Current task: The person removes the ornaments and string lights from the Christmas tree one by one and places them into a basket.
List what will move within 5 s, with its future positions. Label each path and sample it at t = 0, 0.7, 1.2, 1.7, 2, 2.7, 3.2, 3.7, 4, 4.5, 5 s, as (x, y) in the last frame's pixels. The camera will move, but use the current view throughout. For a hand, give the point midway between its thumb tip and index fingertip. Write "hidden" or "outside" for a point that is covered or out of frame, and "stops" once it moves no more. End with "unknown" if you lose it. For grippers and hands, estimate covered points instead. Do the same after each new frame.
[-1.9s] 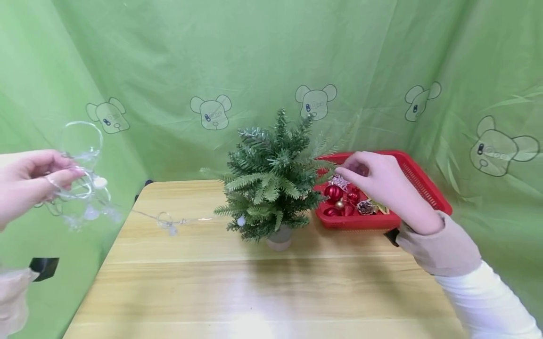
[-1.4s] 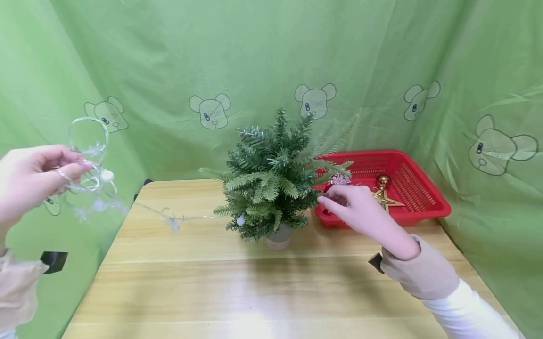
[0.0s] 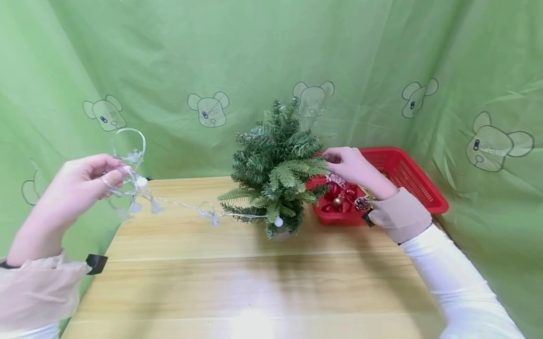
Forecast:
clear snowflake string lights: (137, 186) (142, 190) (167, 201) (236, 231) (250, 232) (260, 236) (257, 247) (237, 236) (235, 225) (246, 228) (235, 212)
left hand: (143, 174) (149, 175) (176, 190) (240, 223) (253, 222) (263, 230) (262, 242) (246, 226) (243, 216) (255, 219) (238, 203)
right hand: (337, 162) (292, 216) (273, 216) (271, 207) (272, 205) (291, 228) (295, 239) (279, 226) (276, 220) (279, 213) (276, 197)

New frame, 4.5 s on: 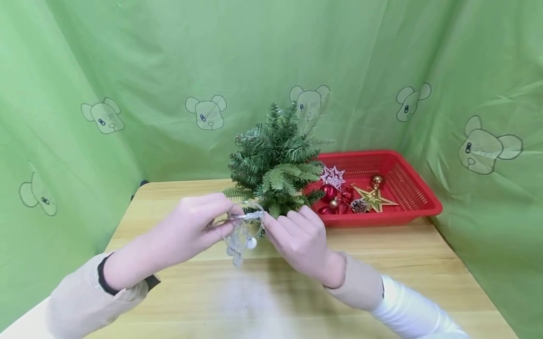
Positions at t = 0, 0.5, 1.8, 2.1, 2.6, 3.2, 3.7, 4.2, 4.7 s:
clear snowflake string lights: (243, 229) (233, 214) (181, 190) (173, 186) (165, 185) (181, 211) (169, 194) (165, 173) (176, 152)
left hand: (252, 220) (236, 205) (190, 182) (182, 177) (172, 176) (189, 199) (175, 185) (172, 159) (188, 136)
right hand: (276, 214) (273, 198) (312, 196) (325, 188) (340, 178) (344, 176) (348, 173) stops

